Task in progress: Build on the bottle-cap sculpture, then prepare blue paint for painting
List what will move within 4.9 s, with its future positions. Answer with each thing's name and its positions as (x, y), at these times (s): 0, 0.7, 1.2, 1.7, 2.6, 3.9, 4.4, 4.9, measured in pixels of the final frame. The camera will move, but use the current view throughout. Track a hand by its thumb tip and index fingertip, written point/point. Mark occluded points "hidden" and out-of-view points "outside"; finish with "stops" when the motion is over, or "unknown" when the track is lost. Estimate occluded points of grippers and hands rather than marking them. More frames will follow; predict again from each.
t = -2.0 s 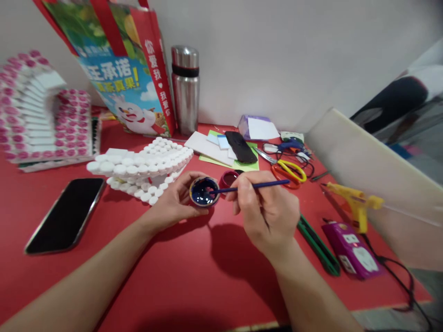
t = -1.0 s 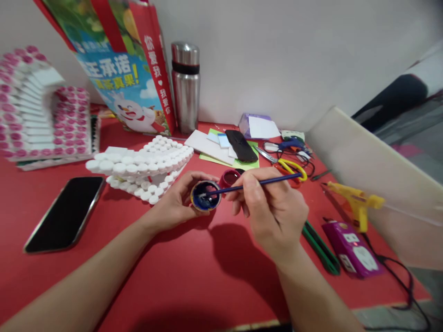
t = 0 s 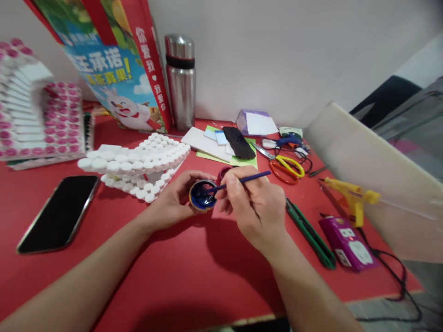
small jar of blue paint: (203, 195) (203, 193) (204, 193) (205, 195) (205, 193) (204, 191) (200, 188) (198, 183)
blue-handled paintbrush: (237, 182) (236, 181) (236, 182) (238, 180) (234, 185) (247, 180) (238, 180) (239, 184)
left hand: (211, 211)/(209, 181) (210, 208)/(208, 182) (210, 210)/(207, 181) (211, 211)/(209, 183) (209, 211)/(207, 181) (210, 210)/(205, 180) (209, 208)/(199, 176) (210, 202)/(194, 173)
right hand: (229, 179)/(223, 186) (228, 176)/(226, 188) (232, 178)/(229, 186) (230, 178)/(225, 182) (229, 183)/(226, 185) (239, 175)/(232, 184) (234, 176)/(223, 180) (231, 182)/(222, 181)

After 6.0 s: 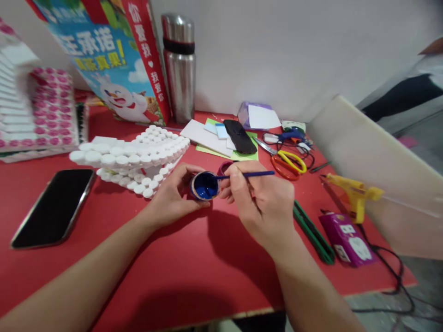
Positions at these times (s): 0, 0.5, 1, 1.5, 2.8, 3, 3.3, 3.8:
blue-handled paintbrush: (241, 175) (241, 177) (241, 171) (237, 172) (235, 174) (232, 178) (235, 174) (237, 173)
right hand: (233, 173)/(223, 178) (235, 171)/(228, 180) (232, 167)/(227, 178) (228, 169)/(224, 180) (225, 172)/(223, 181) (222, 175)/(218, 185) (225, 172)/(220, 178) (228, 170)/(225, 181)

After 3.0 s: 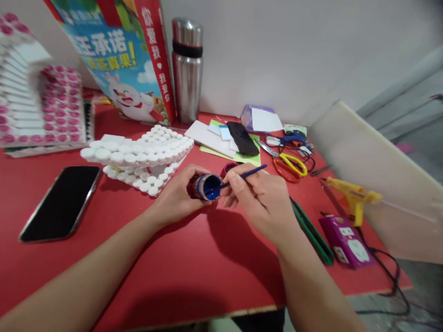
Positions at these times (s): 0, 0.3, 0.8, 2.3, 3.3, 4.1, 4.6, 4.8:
blue-handled paintbrush: (239, 178) (241, 175) (244, 174) (258, 168) (246, 171) (252, 171) (244, 181) (246, 180)
right hand: (230, 175)/(225, 185) (233, 173)/(227, 178) (235, 170)/(231, 181) (249, 165)/(242, 174) (236, 169)/(234, 184) (243, 168)/(238, 182) (239, 175)/(240, 198) (237, 174)/(235, 192)

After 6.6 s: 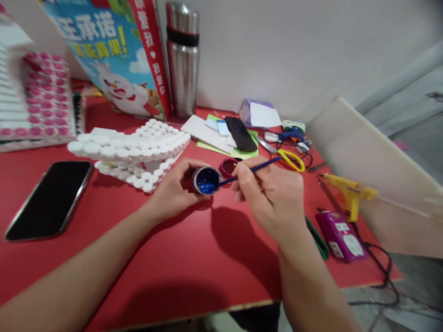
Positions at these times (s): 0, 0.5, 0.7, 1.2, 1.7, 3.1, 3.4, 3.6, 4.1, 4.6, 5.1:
small jar of blue paint: (206, 181) (205, 181) (205, 184) (199, 182) (192, 175) (192, 179) (194, 182) (193, 178) (194, 182) (193, 178) (191, 177)
blue-handled paintbrush: (246, 172) (245, 174) (257, 173) (275, 175) (264, 186) (251, 204) (251, 187) (272, 199) (243, 206) (262, 205) (241, 211)
left hand: (214, 196)/(206, 170) (212, 200)/(205, 169) (212, 201)/(208, 169) (186, 173)/(208, 168) (186, 154)/(203, 167) (188, 160)/(203, 179) (191, 163)/(207, 181) (189, 162)/(206, 181) (191, 164)/(204, 177) (189, 161)/(203, 176) (186, 161)/(201, 175)
right hand: (238, 166)/(234, 181) (235, 172)/(226, 178) (245, 169)/(237, 182) (272, 162)/(254, 178) (249, 182)/(236, 178) (233, 194)/(227, 193) (232, 185)/(222, 186) (247, 189)/(236, 187) (225, 197)/(216, 195) (239, 185)/(236, 193) (221, 196)/(217, 197)

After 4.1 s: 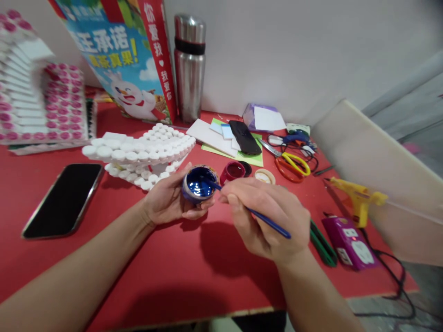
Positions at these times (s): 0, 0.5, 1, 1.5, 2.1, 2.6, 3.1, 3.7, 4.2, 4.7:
blue-handled paintbrush: (248, 209) (267, 208) (246, 214) (261, 203) (246, 188) (236, 201) (248, 186) (244, 179) (250, 183) (226, 204)
left hand: (196, 167)/(209, 180) (194, 165)/(208, 179) (191, 164)/(206, 178) (193, 165)/(209, 178) (193, 166)/(210, 169) (192, 165)/(209, 169) (192, 166)/(212, 170) (195, 168)/(212, 175) (195, 166)/(211, 169) (191, 166)/(207, 167)
right hand: (231, 200)/(222, 198) (244, 189)/(242, 197) (226, 199)/(222, 200) (236, 191)/(228, 194) (235, 183)/(225, 191) (223, 193)/(218, 190) (234, 184)/(222, 183) (239, 175)/(227, 179) (238, 179)/(232, 194) (216, 196)/(210, 191)

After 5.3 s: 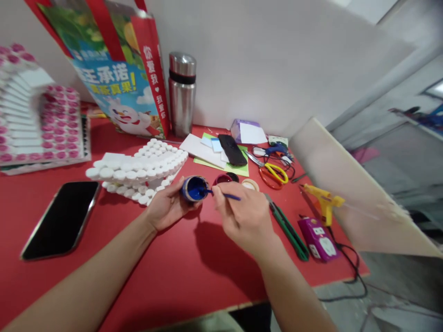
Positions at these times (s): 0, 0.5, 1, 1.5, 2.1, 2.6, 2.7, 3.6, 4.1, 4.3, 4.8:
small jar of blue paint: (195, 190) (193, 191) (194, 192) (196, 194) (198, 196) (200, 201) stops
blue-handled paintbrush: (221, 195) (224, 201) (224, 204) (226, 198) (238, 198) (231, 208) (235, 210) (238, 197) (259, 201) (269, 195) (254, 200)
left hand: (187, 180)/(199, 179) (187, 180)/(202, 180) (187, 179)/(203, 181) (187, 181)/(205, 183) (190, 182)/(207, 186) (194, 186)/(209, 190) stops
right hand: (215, 193)/(212, 198) (219, 201)/(211, 206) (215, 201)/(205, 201) (220, 196)/(211, 198) (230, 199)/(220, 199) (227, 206)/(215, 209) (228, 206)/(216, 213) (230, 198)/(220, 203) (258, 196)/(249, 196) (276, 186)/(266, 191) (256, 196)/(248, 196)

